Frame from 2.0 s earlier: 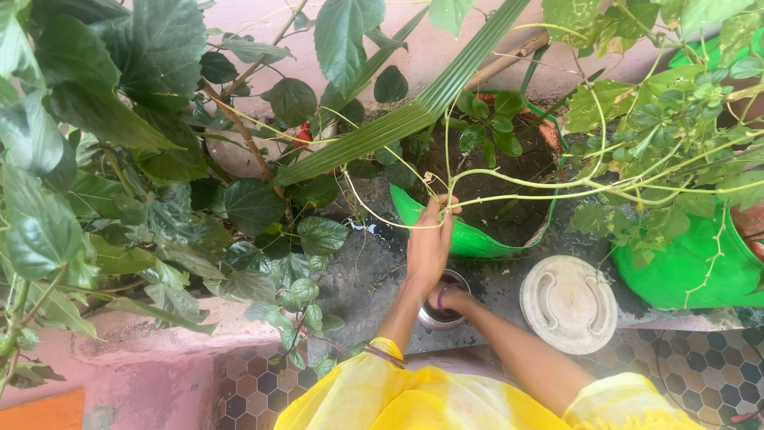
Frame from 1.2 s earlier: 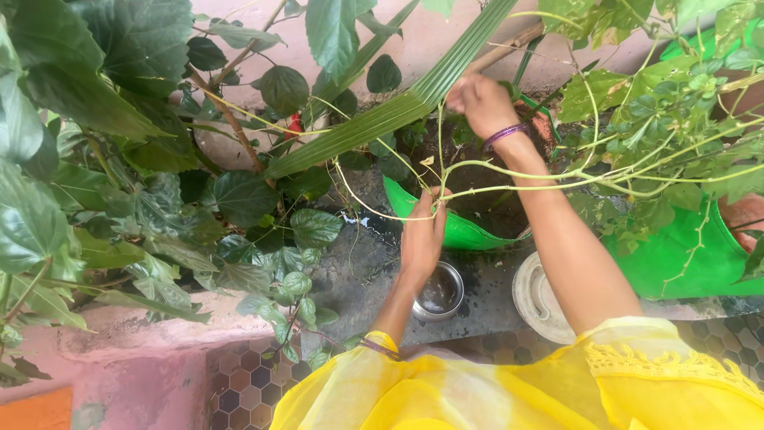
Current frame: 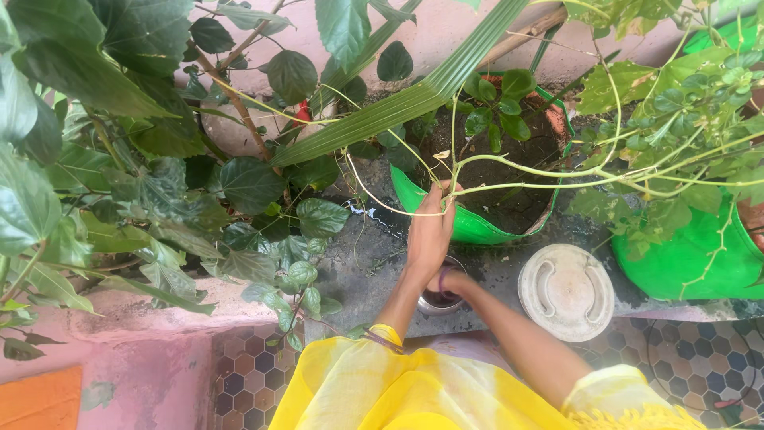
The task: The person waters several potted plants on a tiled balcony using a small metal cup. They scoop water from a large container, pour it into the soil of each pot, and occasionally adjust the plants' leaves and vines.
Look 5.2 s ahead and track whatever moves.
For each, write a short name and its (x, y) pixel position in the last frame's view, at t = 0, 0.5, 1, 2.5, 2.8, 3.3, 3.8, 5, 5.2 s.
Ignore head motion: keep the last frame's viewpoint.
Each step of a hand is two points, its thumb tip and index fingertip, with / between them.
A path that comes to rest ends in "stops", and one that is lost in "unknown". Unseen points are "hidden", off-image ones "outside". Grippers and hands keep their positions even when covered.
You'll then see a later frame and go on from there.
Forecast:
right hand: (414, 277)/(419, 283) (469, 159)/(476, 175) (456, 86)/(446, 103) (452, 247)/(455, 255) (495, 164)/(505, 186) (511, 142)/(510, 149) (442, 265)/(443, 269) (497, 162)/(497, 177) (515, 142)/(513, 163)

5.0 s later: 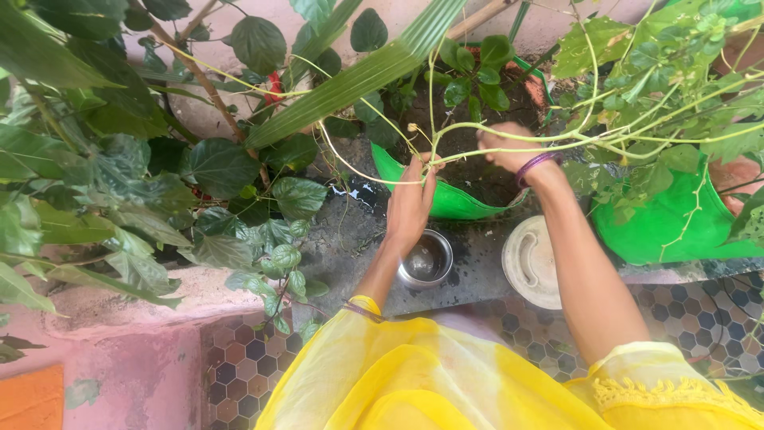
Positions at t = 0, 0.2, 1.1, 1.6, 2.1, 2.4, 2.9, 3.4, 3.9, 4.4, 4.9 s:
right hand: (482, 136)/(482, 153) (499, 116)/(498, 138) (429, 227)/(428, 235) (399, 255)/(408, 259) (407, 253)/(418, 262) (400, 255)/(411, 261) (432, 220)/(444, 232) (498, 116)/(503, 138) (513, 86)/(504, 106) (438, 221)/(438, 223) (402, 262)/(401, 251)

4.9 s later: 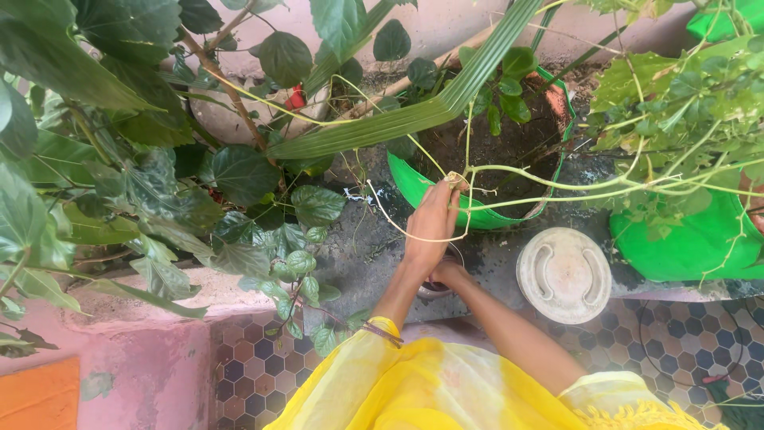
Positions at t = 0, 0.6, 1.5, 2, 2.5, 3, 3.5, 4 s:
right hand: (414, 268)/(413, 257) (451, 230)/(455, 245) (528, 126)/(520, 144) (490, 185)/(487, 178) (429, 276)/(426, 275) (418, 269)/(422, 272) (486, 204)/(489, 216) (530, 151)/(530, 172)

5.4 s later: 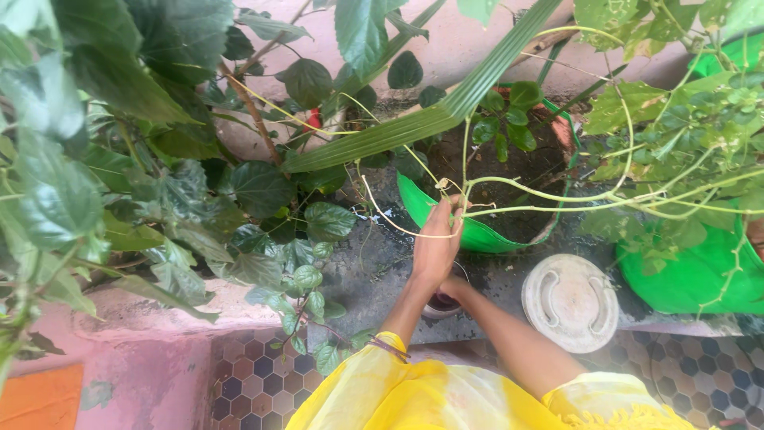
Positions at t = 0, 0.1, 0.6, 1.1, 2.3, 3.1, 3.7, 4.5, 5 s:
right hand: (417, 282)/(419, 283) (418, 281)/(420, 285) (490, 210)/(499, 227) (522, 173)/(524, 192) (445, 280)/(444, 280) (427, 287)/(427, 288) (515, 174)/(523, 195) (525, 166)/(524, 168) (434, 284)/(431, 280)

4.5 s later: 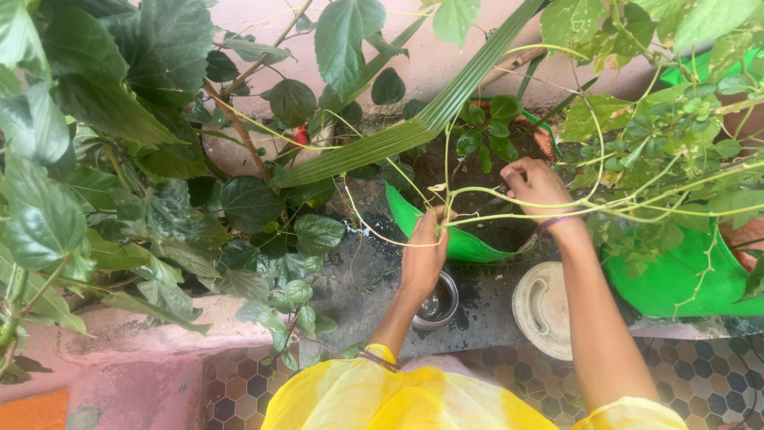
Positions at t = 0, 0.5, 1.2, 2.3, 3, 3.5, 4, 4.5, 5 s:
small steel cup: (432, 300) (432, 300) (449, 295) (486, 260) (488, 262) (502, 267) (471, 258) (473, 260) (477, 265)
left hand: (445, 227)/(445, 213) (445, 224)/(442, 207) (450, 336)/(432, 259) (494, 290)/(458, 230) (494, 293)/(458, 233) (503, 308)/(497, 242) (481, 285)/(439, 232) (483, 287)/(440, 232) (487, 295)/(463, 235)
right hand: (508, 172)/(508, 174) (425, 290)/(422, 287) (443, 292)/(445, 282) (501, 194)/(509, 213) (513, 200)/(504, 210) (468, 285)/(458, 273) (501, 187)/(504, 205) (520, 167)/(518, 174) (461, 261)/(455, 254)

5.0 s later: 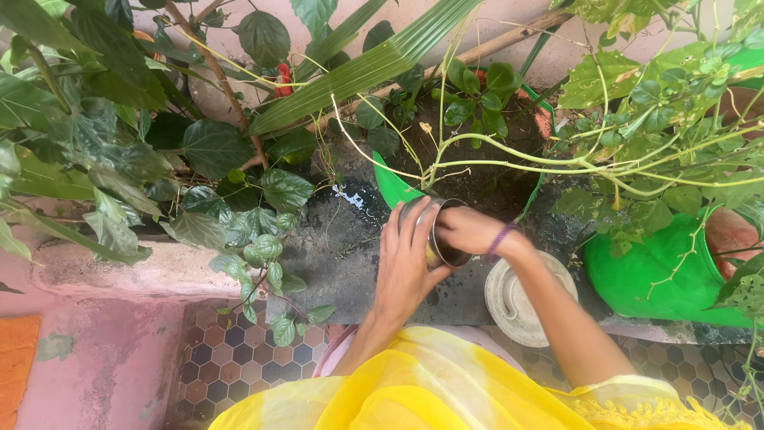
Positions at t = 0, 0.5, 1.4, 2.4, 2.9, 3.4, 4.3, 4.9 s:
left hand: (453, 269)/(435, 204) (447, 258)/(411, 199) (442, 256)/(406, 199) (444, 270)/(418, 203) (461, 281)/(461, 208) (438, 265)/(407, 194) (450, 272)/(431, 195) (455, 270)/(446, 196)
right hand: (438, 236)/(433, 229) (442, 209)/(445, 222) (498, 151)/(491, 156) (424, 245)/(420, 250) (430, 260)/(419, 243) (471, 155)/(467, 168) (450, 246)/(441, 245) (441, 224)/(439, 235)

